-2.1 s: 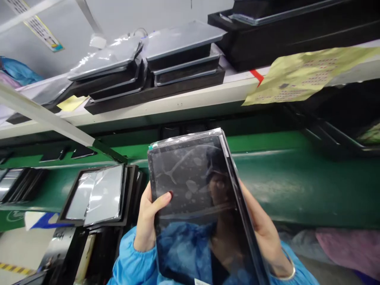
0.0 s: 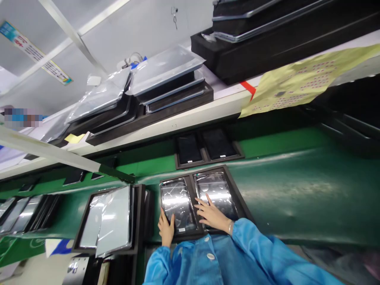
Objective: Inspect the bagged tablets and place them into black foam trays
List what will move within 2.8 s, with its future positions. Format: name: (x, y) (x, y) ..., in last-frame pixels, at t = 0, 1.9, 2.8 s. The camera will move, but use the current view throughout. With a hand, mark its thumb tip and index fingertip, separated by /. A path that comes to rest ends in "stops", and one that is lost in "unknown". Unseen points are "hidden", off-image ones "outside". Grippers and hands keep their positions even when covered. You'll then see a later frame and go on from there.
bagged tablet: (178, 206) (353, 215) (353, 215)
bagged tablet: (215, 196) (317, 185) hidden
black foam tray: (198, 204) hidden (334, 250)
bagged tablet: (189, 149) (179, 172) (177, 210)
bagged tablet: (218, 144) (213, 165) (219, 206)
black foam tray: (205, 149) (190, 172) (166, 223)
left hand: (171, 215)/(162, 208) (193, 195)/(192, 193) (192, 200)/(190, 185)

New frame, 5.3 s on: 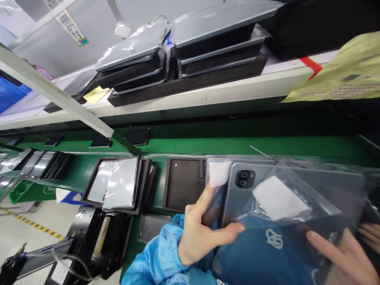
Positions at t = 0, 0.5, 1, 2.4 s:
bagged tablet: (216, 190) (207, 196) (260, 239) (262, 252)
bagged tablet: (288, 226) (269, 226) (273, 262) (272, 273)
left hand: (241, 230)/(212, 182) (232, 222)/(196, 173) unknown

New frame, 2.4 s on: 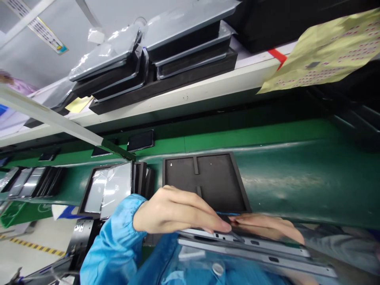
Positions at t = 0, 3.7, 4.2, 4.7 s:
bagged tablet: (243, 240) (221, 235) (201, 231) (211, 224)
bagged tablet: (252, 258) (219, 248) (200, 240) (212, 237)
left hand: (201, 225)/(234, 233) (165, 217)/(168, 211) (170, 231)/(171, 214) (204, 229)/(198, 216)

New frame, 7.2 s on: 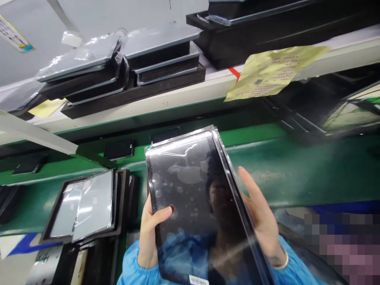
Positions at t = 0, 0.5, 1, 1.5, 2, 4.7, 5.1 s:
bagged tablet: (193, 214) (188, 213) (187, 192) (163, 192) (301, 147) stops
bagged tablet: (236, 198) (238, 196) (218, 189) (201, 184) (200, 181) hidden hidden
black foam tray: (158, 196) (158, 196) (158, 196) (158, 196) (182, 175) hidden (290, 137)
bagged tablet: hidden hidden hidden hidden hidden (218, 171) (231, 179)
black foam pad: hidden hidden hidden hidden hidden (197, 168) (207, 176)
left hand: (173, 204)/(166, 183) (168, 206)/(153, 179) (172, 191)/(158, 170) (160, 184)/(153, 177) (157, 189)/(153, 186) (154, 178)/(158, 178) (177, 183)/(166, 173)
right hand: (233, 213)/(235, 171) (231, 218)/(233, 175) (215, 178)/(209, 166) (210, 171)/(209, 171) (222, 178)/(217, 176) (224, 172)/(230, 173) (233, 171)/(243, 173)

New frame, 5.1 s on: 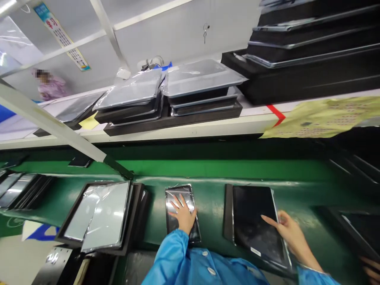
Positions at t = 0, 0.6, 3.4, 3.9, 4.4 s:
bagged tablet: (182, 212) (179, 214) (192, 224) (187, 222) outside
bagged tablet: (259, 224) (250, 218) (250, 250) (247, 253) outside
left hand: (191, 210)/(180, 195) (187, 207)/(187, 191) (212, 250)/(191, 212) (199, 256)/(182, 225) outside/(180, 257)
right hand: (263, 215)/(277, 221) (229, 211)/(230, 202) unknown

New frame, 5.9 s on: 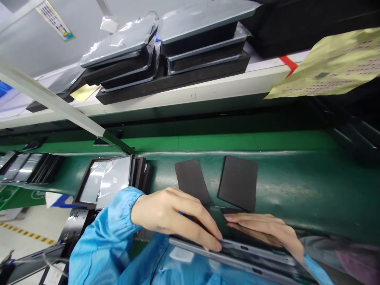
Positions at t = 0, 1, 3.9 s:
bagged tablet: (249, 249) (194, 172) (192, 178)
bagged tablet: (237, 265) (224, 200) hidden
left hand: (206, 239)/(220, 258) (198, 184)/(202, 182) unknown
right hand: (260, 240)/(239, 225) (236, 190)/(241, 178) unknown

